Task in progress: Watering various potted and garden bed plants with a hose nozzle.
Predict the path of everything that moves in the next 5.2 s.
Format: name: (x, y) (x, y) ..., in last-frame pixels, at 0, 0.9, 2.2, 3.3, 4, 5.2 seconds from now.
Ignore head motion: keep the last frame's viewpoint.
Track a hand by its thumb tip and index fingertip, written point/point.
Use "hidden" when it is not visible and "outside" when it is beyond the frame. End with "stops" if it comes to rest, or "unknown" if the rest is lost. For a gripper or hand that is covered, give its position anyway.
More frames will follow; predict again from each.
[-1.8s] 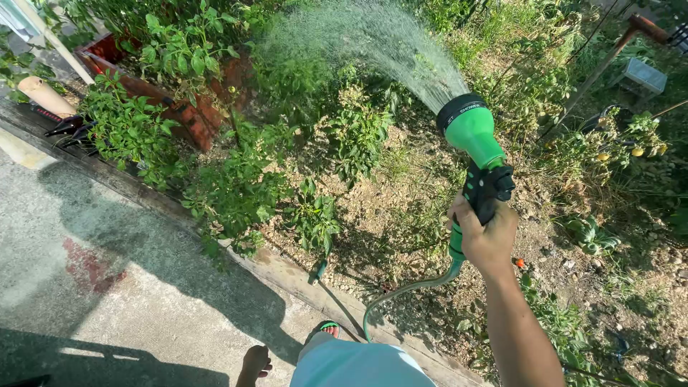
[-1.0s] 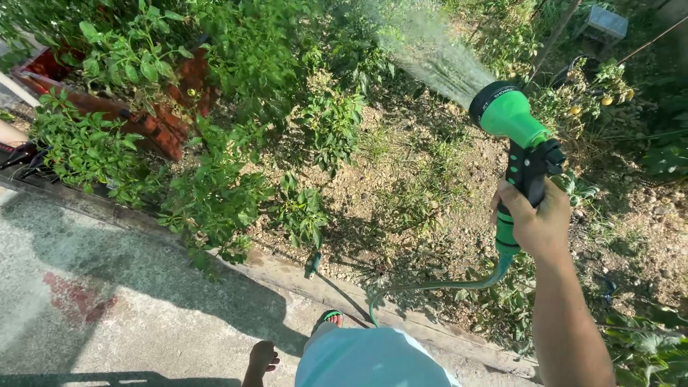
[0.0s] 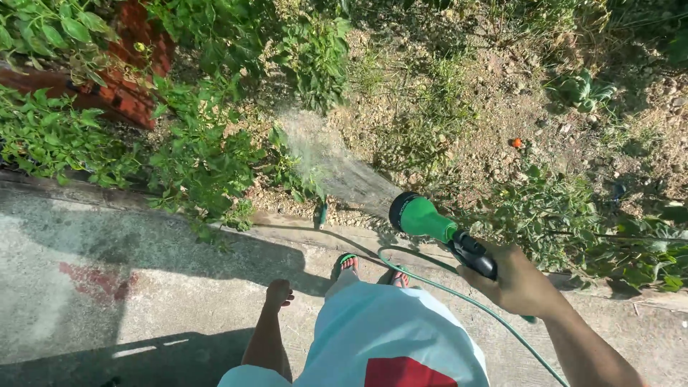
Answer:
green and black spray nozzle: (443, 231) (472, 237) (583, 312) (599, 321) (629, 330) (595, 313)
green garden hose: (451, 292) (439, 262) (499, 345) (453, 348) (445, 326) (448, 326)
left hand: (290, 278)/(293, 281) (296, 273)/(298, 279) (339, 385)/outside (317, 347)/(323, 351) (308, 318)/(312, 319) (318, 342)/(314, 339)
right hand: (461, 272)/(469, 263) (478, 275)/(490, 282) (581, 352)/(579, 354) (557, 343)/(554, 333) (564, 339)/(566, 321) (538, 327)/(542, 309)

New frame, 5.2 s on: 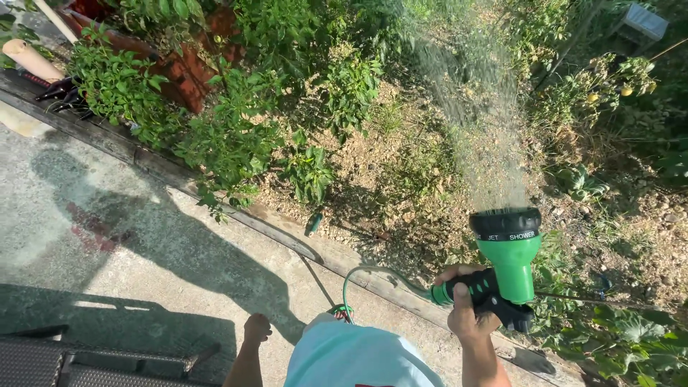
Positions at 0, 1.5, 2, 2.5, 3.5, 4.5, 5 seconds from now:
green and black spray nozzle: (505, 276) hidden hidden (629, 312) (618, 339) (551, 336) outside
green garden hose: (385, 272) hidden hidden (455, 300) (474, 329) (464, 342) outside
left hand: (272, 331)/(269, 326) (294, 330)/(292, 336) (377, 310)/(370, 310) unknown

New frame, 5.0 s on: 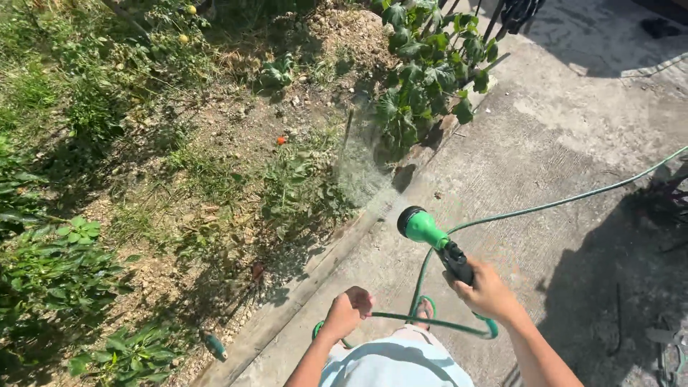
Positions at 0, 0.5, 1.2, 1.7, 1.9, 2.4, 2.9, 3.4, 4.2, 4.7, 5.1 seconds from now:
green and black spray nozzle: (439, 243) (547, 187) (566, 140) (568, 58) (545, 30) outside outside outside outside outside outside
green garden hose: (425, 320) (494, 277) (566, 217) (566, 147) (589, 88) (535, 30) outside outside (532, 17) (507, 20) (508, 20)
left hand: (371, 302)/(371, 301) (420, 268)/(417, 268) (433, 222)/(430, 224) (531, 131)/(516, 124) (575, 100)/(555, 93) (517, 77)/(507, 82) (570, 21)/(557, 29) (480, 119)/(469, 126) (422, 186)/(416, 186) (431, 172)/(427, 174) (481, 57)/(446, 71)
right hand: (458, 277)/(458, 270) (544, 219)/(542, 215) (577, 166)/(576, 160) (573, 82)/(570, 80) (552, 53)/(549, 53) outside outside outside outside outside outside

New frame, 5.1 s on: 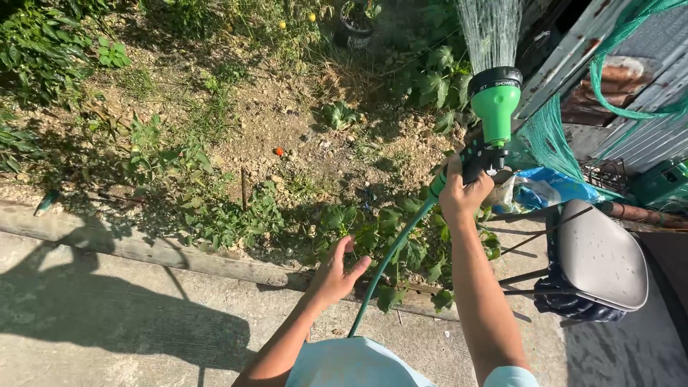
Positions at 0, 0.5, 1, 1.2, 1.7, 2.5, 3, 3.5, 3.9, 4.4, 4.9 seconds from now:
green and black spray nozzle: (489, 138) (434, 171) (344, 196) (321, 199) (311, 218) (282, 219) (283, 230) (353, 247) (362, 254) (403, 261) (412, 279)
green garden hose: (387, 258) (397, 311) (372, 306) (364, 310) (357, 316) (341, 319) (352, 315) (373, 338) (389, 347) (389, 335) (417, 352)
left hand: (365, 262)/(346, 238) (444, 236)/(412, 193) (348, 242)/(346, 223) (328, 248)/(322, 224) (329, 265)/(320, 245) (301, 272)/(297, 245) (312, 282)/(300, 248) (366, 297)/(354, 272) (375, 300)/(357, 272) (381, 284)/(370, 284) (412, 232)/(418, 235)
right hand: (454, 157)/(447, 166) (418, 202)/(425, 204) (333, 238)/(357, 224) (316, 254)/(335, 223) (321, 277)/(319, 235) (356, 312)/(352, 297) (368, 330)/(362, 312) (380, 318)/(372, 278) (378, 330)/(368, 279) (389, 286)/(388, 278) (402, 318)/(396, 283)

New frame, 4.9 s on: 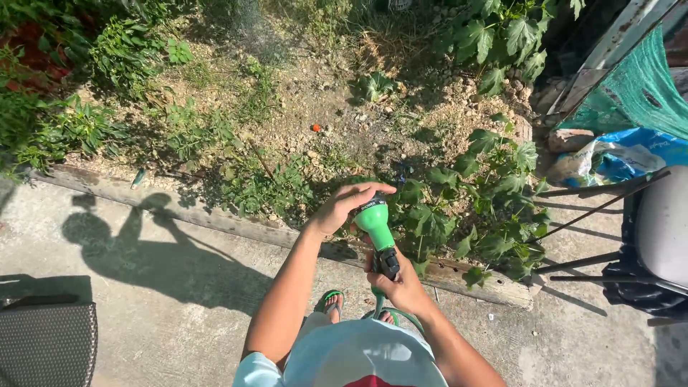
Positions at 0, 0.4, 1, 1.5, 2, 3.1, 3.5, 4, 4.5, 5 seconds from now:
green and black spray nozzle: (380, 239) (363, 241) (376, 213) (367, 215) (360, 211) (337, 209) (336, 210) (337, 212) stops
green garden hose: (382, 310) (377, 315) (365, 295) hidden hidden hidden hidden hidden hidden hidden
left hand: (372, 189)/(389, 195) (370, 199)/(358, 212) (356, 223)/(373, 214) (372, 280)/(364, 225) (373, 267)/(356, 224) (358, 263)/(337, 221) (355, 262)/(335, 219) (357, 263)/(336, 222) (355, 263)/(339, 225) (348, 248)/(346, 226)
right hand: (370, 276)/(369, 243) (364, 278)/(363, 262) (366, 243)/(371, 233) (358, 243)/(365, 232) (351, 239)/(360, 228) (331, 239)/(339, 224) (329, 241)/(334, 224) (331, 245)/(333, 224) stops

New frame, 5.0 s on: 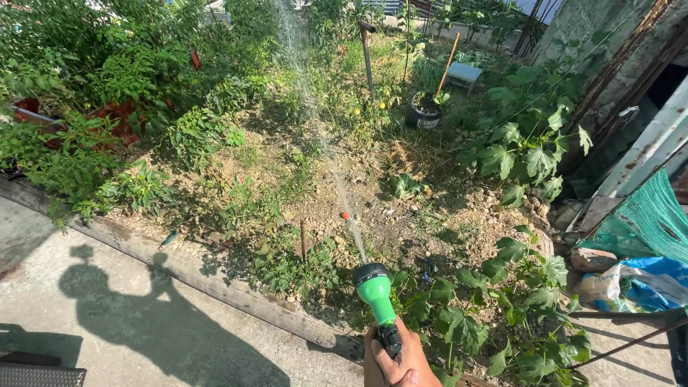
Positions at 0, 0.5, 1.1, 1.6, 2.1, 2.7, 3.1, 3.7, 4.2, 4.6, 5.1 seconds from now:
green and black spray nozzle: (381, 309) (387, 311) (390, 315) (384, 315) (382, 313) (368, 318) (327, 341) (310, 357) (325, 352) (349, 343) (352, 339)
left hand: (390, 348)/(386, 322) (397, 360)/(383, 322) (386, 341)/(393, 326) (411, 379)/(378, 326) (415, 380)/(382, 323) (408, 379)/(374, 327) (382, 384)/(347, 347) outside/(341, 367) (377, 386)/(359, 367) (394, 379)/(383, 368) (389, 374)/(383, 361)
right hand: (377, 346)/(380, 322) (378, 344)/(383, 315) (383, 349)/(387, 321) (379, 352)/(384, 335) (379, 351)/(384, 334) (374, 354)/(377, 335) (345, 379)/(341, 358) outside/(329, 379) (341, 386)/(343, 373) (362, 375)/(364, 359) (361, 369)/(365, 353)

